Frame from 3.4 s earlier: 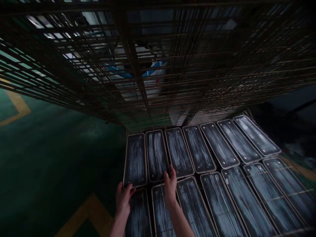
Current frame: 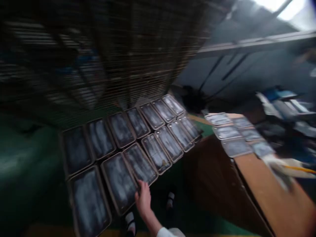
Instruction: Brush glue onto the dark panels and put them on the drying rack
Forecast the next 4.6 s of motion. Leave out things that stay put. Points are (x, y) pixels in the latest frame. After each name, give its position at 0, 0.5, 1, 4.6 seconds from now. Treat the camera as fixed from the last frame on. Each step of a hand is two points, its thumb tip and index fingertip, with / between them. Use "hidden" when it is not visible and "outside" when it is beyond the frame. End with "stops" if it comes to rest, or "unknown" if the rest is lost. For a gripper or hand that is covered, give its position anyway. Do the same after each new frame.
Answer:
dark glue-streaked panel: (236, 147) (236, 147) (237, 149) (145, 164)
dark glue-streaked panel: (218, 119) (218, 119) (218, 119) (180, 146)
dark glue-streaked panel: (262, 149) (262, 149) (262, 149) (192, 149)
right hand: (138, 194)/(138, 183) (246, 164)/(242, 167) (245, 152)/(240, 158) (209, 151)/(208, 152)

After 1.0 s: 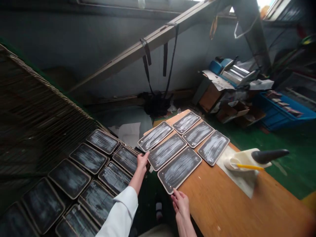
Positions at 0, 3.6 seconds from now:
dark glue-streaked panel: (180, 169) outside
dark glue-streaked panel: (155, 136) outside
dark glue-streaked panel: (214, 147) (103, 224)
left hand: (151, 151)/(147, 152) outside
right hand: (173, 186)/(176, 191) outside

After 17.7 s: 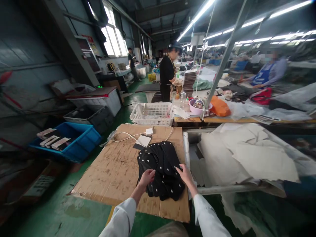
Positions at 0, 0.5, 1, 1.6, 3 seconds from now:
stack of dark studded panels: (168, 169) (169, 166) (171, 152) (173, 153) (185, 154)
left hand: (158, 170)/(155, 173) (169, 151)/(165, 153) (182, 155)/(171, 149) (177, 151)/(172, 150) (174, 156)/(172, 155)
right hand: (178, 168)/(180, 166) (170, 154)/(173, 151) (173, 149)/(173, 146) (174, 148)/(175, 145) (183, 152)/(182, 147)

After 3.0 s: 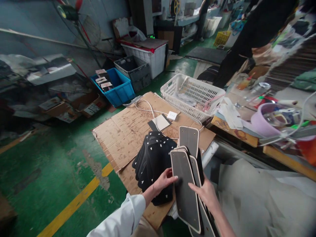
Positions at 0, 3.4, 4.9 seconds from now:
stack of dark studded panels: (194, 178) hidden outside

